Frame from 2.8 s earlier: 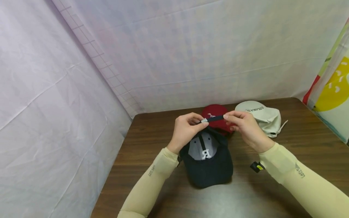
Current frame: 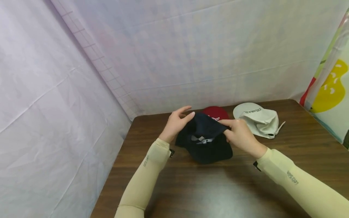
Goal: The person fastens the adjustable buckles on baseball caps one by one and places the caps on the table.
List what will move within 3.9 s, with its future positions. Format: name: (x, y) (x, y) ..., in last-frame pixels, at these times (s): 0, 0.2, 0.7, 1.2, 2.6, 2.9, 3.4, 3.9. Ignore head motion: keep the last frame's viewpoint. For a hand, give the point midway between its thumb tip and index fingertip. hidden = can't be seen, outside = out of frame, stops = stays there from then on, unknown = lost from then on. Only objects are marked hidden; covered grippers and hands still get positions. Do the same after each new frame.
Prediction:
navy blue baseball cap: (204, 136) (204, 137) (203, 137) (197, 132) (177, 113) (179, 116) (181, 122) (182, 122)
left hand: (192, 110) (196, 114) (196, 122) (196, 117) (176, 102) (178, 106) (181, 114) (182, 120)
right hand: (216, 126) (215, 126) (215, 128) (218, 128) (226, 127) (226, 128) (227, 131) (225, 134)

